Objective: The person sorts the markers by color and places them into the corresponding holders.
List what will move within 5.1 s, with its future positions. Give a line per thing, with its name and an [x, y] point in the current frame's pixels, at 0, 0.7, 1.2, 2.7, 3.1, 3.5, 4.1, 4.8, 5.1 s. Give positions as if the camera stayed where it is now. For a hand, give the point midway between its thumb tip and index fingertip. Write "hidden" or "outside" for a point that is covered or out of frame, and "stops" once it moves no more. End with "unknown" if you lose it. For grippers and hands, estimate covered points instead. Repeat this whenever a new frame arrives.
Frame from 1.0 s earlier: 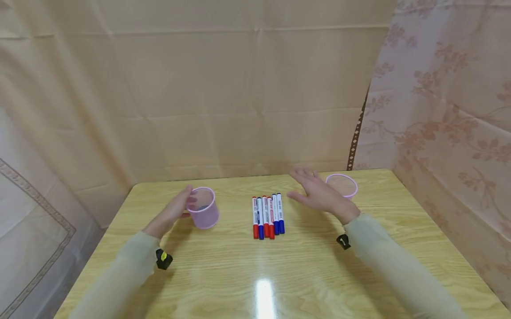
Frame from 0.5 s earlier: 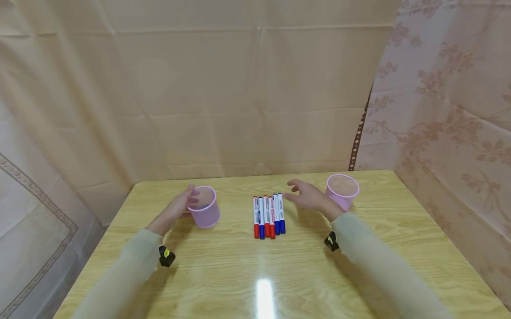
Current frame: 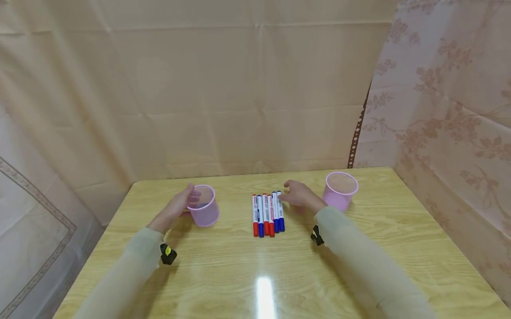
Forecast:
white marker with blue cap: [280, 211] [286, 210] [286, 210] [286, 210] [285, 210] [283, 205] [281, 204] [275, 203] [269, 203]
right hand: [283, 191] [283, 197] [283, 200] [283, 198] [282, 196] [281, 192] [277, 190] [272, 189] [266, 190]

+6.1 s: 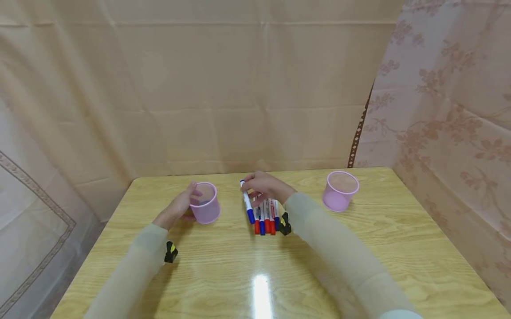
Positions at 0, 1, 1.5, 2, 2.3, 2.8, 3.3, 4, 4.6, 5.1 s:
white marker with blue cap: [248, 202] [224, 196] [214, 191] [208, 189] [206, 186] [206, 180] [205, 179] [202, 180] [200, 183] [198, 187]
right hand: [242, 187] [218, 183] [211, 175] [206, 172] [207, 168] [209, 162] [209, 162] [205, 164] [200, 167] [199, 170]

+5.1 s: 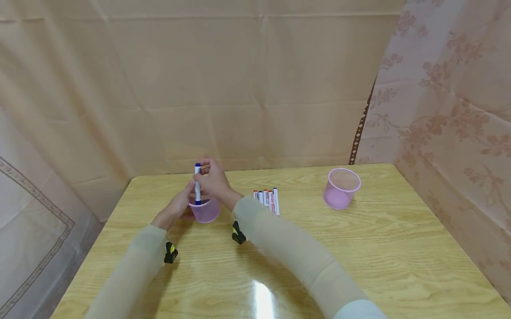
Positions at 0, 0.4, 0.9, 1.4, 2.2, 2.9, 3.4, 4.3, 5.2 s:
right hand: [197, 169] [196, 172] [194, 173] [193, 175] [192, 180] [194, 180] stops

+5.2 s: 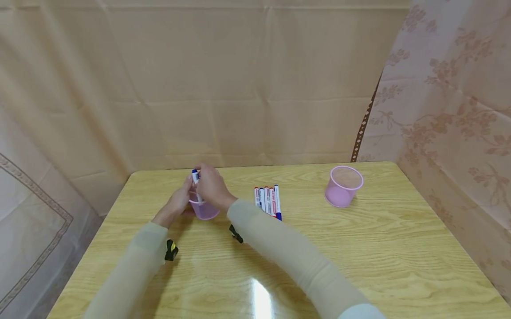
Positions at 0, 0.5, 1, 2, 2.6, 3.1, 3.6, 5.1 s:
white marker with blue cap: [278, 205] [278, 205] [278, 205] [278, 205] [288, 207] [291, 204] [287, 211] [286, 211]
right hand: [198, 176] [201, 172] [219, 162] [273, 177] [277, 191] stops

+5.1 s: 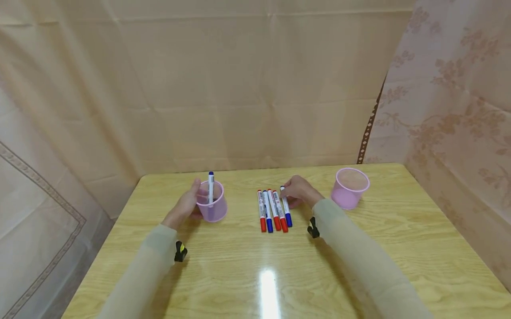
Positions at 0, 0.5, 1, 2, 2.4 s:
white marker with blue cap: [286, 206] [286, 205] [285, 201] [255, 195] [239, 193]
right hand: [282, 194] [283, 193] [281, 189] [250, 180] [235, 177]

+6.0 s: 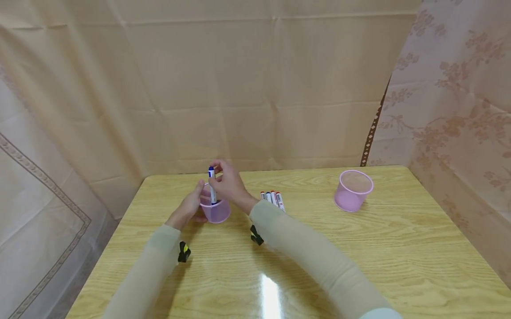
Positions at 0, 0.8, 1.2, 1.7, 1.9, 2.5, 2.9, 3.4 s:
right hand: [211, 173] [209, 178] [209, 181] [212, 181] [211, 182] [210, 182] [209, 183] [211, 174]

